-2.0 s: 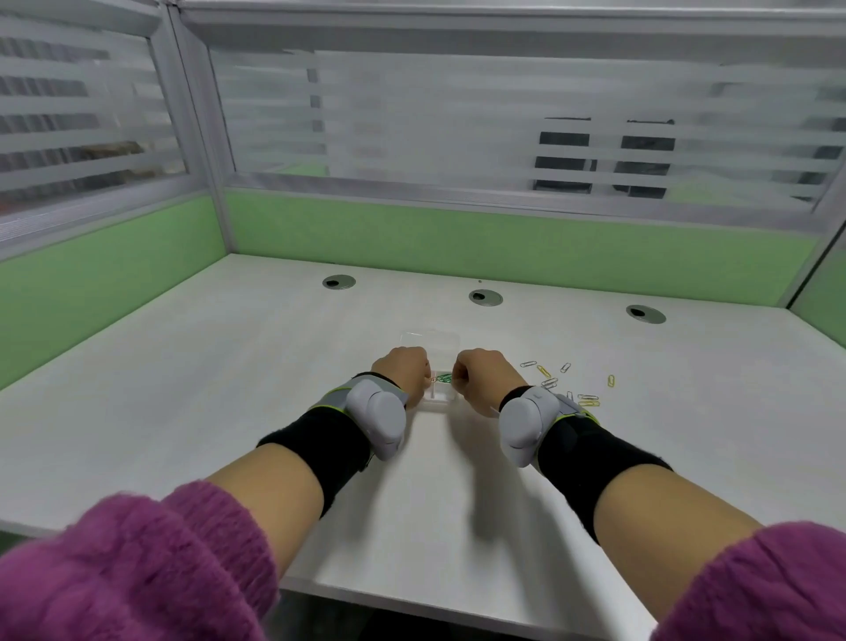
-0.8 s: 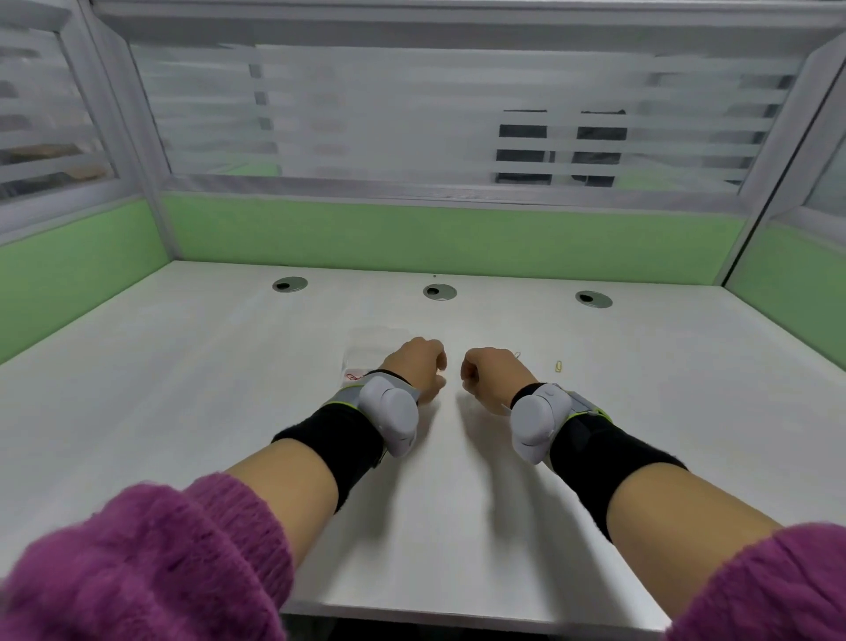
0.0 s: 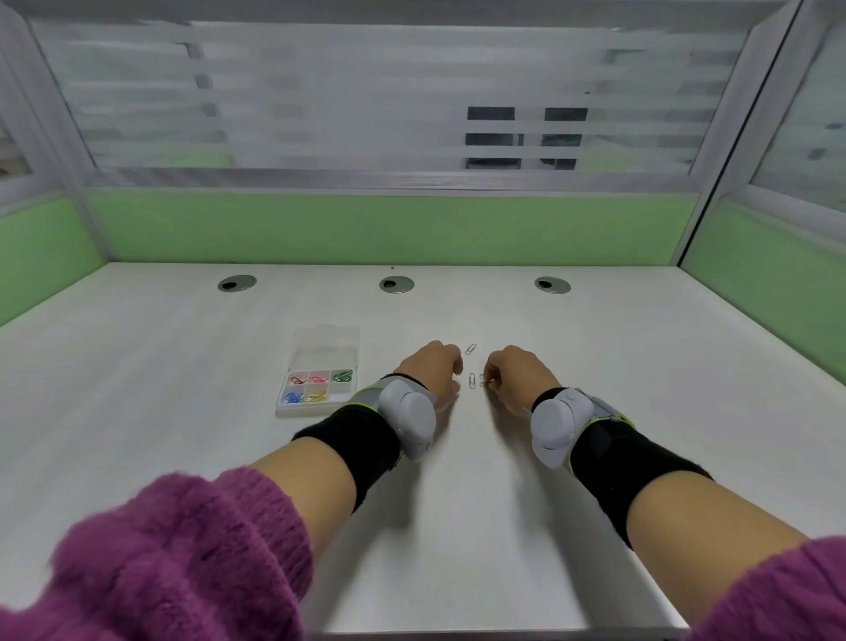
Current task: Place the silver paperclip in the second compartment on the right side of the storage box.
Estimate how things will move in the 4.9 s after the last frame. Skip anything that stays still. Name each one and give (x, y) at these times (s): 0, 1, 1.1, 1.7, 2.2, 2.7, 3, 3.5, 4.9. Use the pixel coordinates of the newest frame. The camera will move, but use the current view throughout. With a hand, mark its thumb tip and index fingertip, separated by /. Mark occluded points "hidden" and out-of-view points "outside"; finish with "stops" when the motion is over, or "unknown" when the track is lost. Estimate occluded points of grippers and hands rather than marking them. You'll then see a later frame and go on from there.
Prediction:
yellow paperclip: hidden hidden hidden (440, 358) (355, 362) (309, 385) (317, 391) hidden hidden
yellow paperclip: (486, 383) (470, 357) (470, 358) (460, 363) (384, 365) (337, 381) (336, 380) (308, 396) hidden
left hand: (451, 380)/(454, 369) (440, 347)/(451, 344) (441, 347)/(450, 348) (423, 351)/(424, 347) (342, 357)/(345, 355) (304, 382)/(308, 378) (315, 383)/(316, 379) (295, 380)/(302, 374) (399, 363)/(403, 356)
right hand: (501, 376)/(490, 378) (488, 352)/(476, 350) (486, 353)/(475, 350) (478, 356)/(466, 356) (403, 356)/(397, 356) (364, 370)/(355, 371) (362, 370)/(353, 371) (332, 376)/(329, 375) (428, 357)/(426, 357)

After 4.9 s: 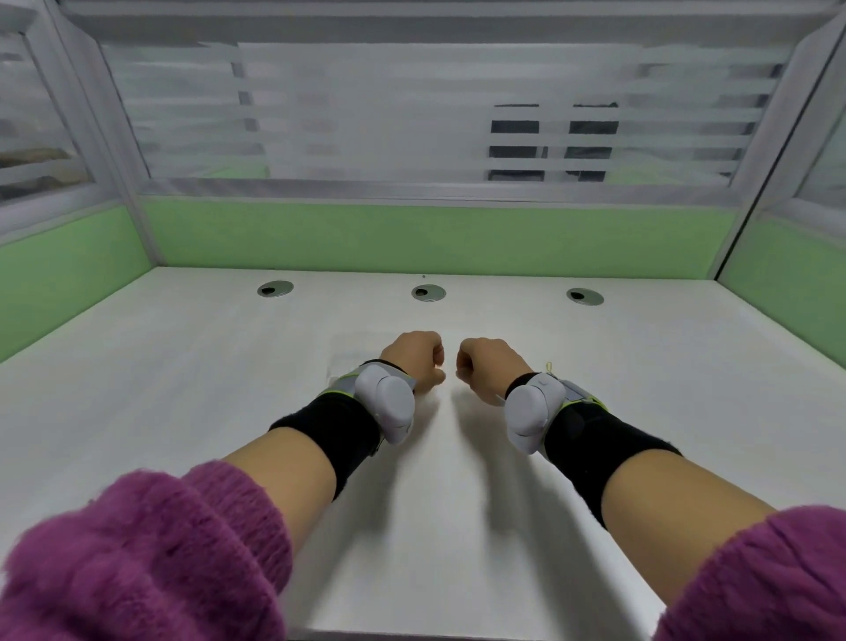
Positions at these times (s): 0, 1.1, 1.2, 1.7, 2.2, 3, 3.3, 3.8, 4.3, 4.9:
yellow paperclip: (549, 367) (544, 369) (540, 367) hidden hidden (358, 391) hidden hidden hidden hidden
left hand: (437, 371)/(440, 364) (509, 359)/(509, 352) (504, 360)/(505, 353) (459, 355)/(459, 346) (362, 359)/(364, 350) (334, 374)/(336, 365) (376, 372)/(375, 361) (457, 379)/(454, 366) (475, 375)/(469, 363) (482, 370)/(482, 367)
right hand: (465, 365)/(462, 365) (552, 359)/(550, 358) (554, 359)/(546, 360) (511, 354)/(499, 354) (414, 358)/(401, 358) (375, 376)/(362, 375) (415, 374)/(416, 372) (497, 381)/(513, 365) (515, 384)/(525, 375) (531, 375)/(524, 375)

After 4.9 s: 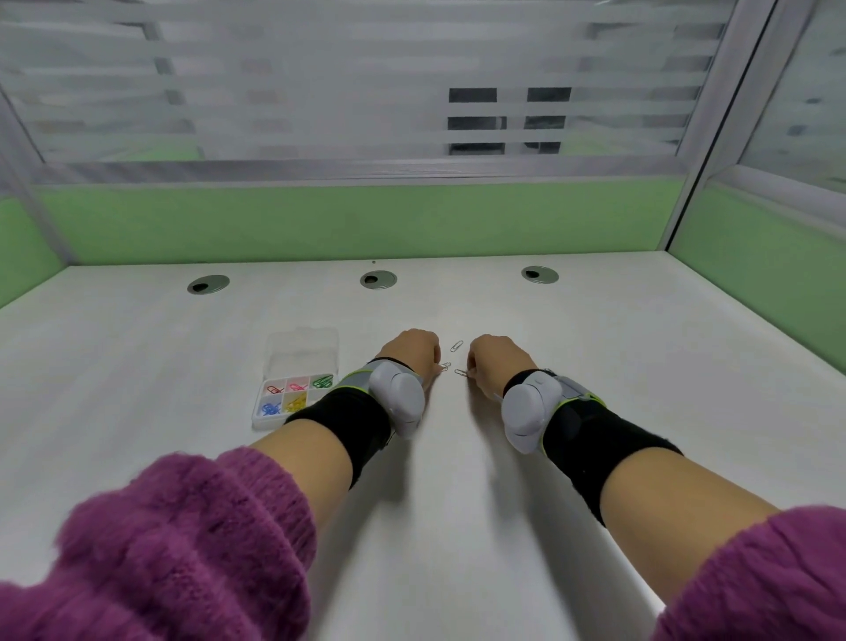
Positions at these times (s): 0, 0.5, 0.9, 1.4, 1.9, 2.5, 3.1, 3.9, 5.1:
pair of silver paperclips: (444, 367) (440, 371) (418, 367) (336, 375) (320, 394) (325, 403) hidden hidden hidden
pair of silver paperclips: (461, 373) (451, 377) (439, 377) (365, 383) (342, 392) (334, 387) (314, 391) hidden hidden
left hand: (433, 360)/(433, 356) (425, 367)/(421, 365) (402, 365)/(403, 364) (318, 375)/(322, 375) (302, 389)/(305, 389) (310, 385)/(311, 380) (289, 387)/(292, 382) (364, 363)/(364, 350) (411, 344)/(412, 341)
right hand: (483, 362)/(477, 362) (472, 372)/(476, 376) (461, 377)/(458, 380) (398, 372)/(394, 380) (371, 377)/(375, 390) (368, 375)/(364, 382) (335, 386)/(337, 386) (412, 361)/(407, 353) (468, 349)/(465, 348)

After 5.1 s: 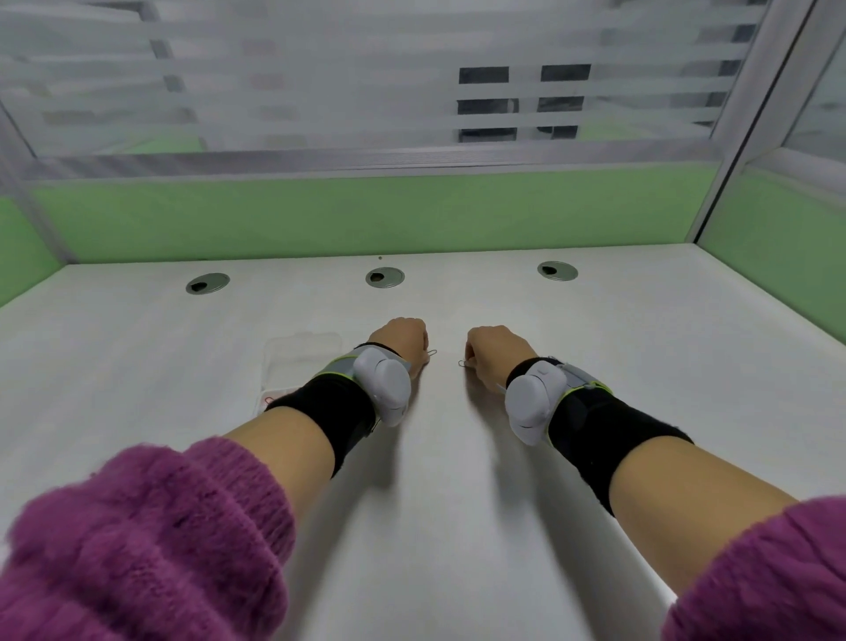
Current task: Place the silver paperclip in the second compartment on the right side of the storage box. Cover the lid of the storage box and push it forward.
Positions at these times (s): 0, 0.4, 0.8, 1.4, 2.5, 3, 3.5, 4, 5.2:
clear plastic storage box with hinged lid: (291, 381) (291, 381) (291, 381) (291, 381) (291, 381) (291, 381) (274, 414) (247, 441) (264, 432)
silver paperclip: (431, 353) (435, 367) (372, 373) (314, 411) hidden hidden hidden hidden hidden
silver paperclip: (463, 363) (458, 372) (408, 381) (362, 402) (316, 402) hidden hidden hidden hidden
left hand: (419, 350)/(420, 345) (411, 357)/(415, 357) (352, 365)/(359, 363) (300, 396)/(314, 394) (240, 392)/(249, 380) (252, 367)/(245, 356) (257, 339)/(258, 336) (249, 384)/(259, 385) (247, 408)/(250, 383)
right hand: (480, 355)/(476, 353) (477, 364)/(474, 364) (425, 373)/(424, 373) (383, 390)/(385, 388) (333, 386)/(341, 386) (345, 352)/(359, 341) (334, 332)/(339, 322) (311, 375)/(314, 378) (313, 445)/(329, 379)

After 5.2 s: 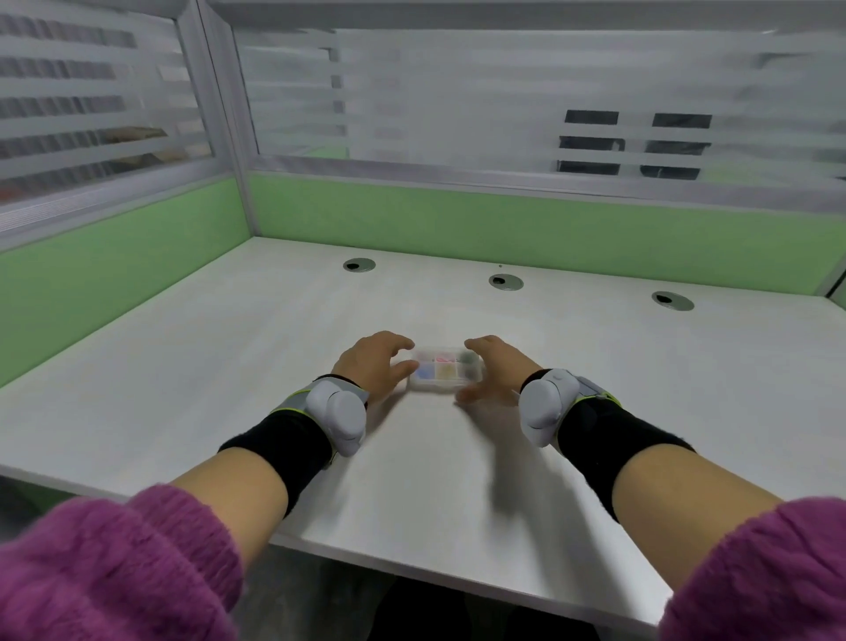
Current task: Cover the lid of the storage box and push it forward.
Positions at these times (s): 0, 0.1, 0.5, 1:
clear plastic storage box with hinged lid: (444, 370) (444, 371) (460, 360) (548, 318)
left hand: (412, 358)/(410, 342) (411, 356)/(408, 341) (429, 337)/(422, 326) (509, 298)/(501, 292)
right hand: (456, 398)/(468, 352) (452, 398)/(466, 351) (466, 381)/(473, 332) (554, 332)/(562, 295)

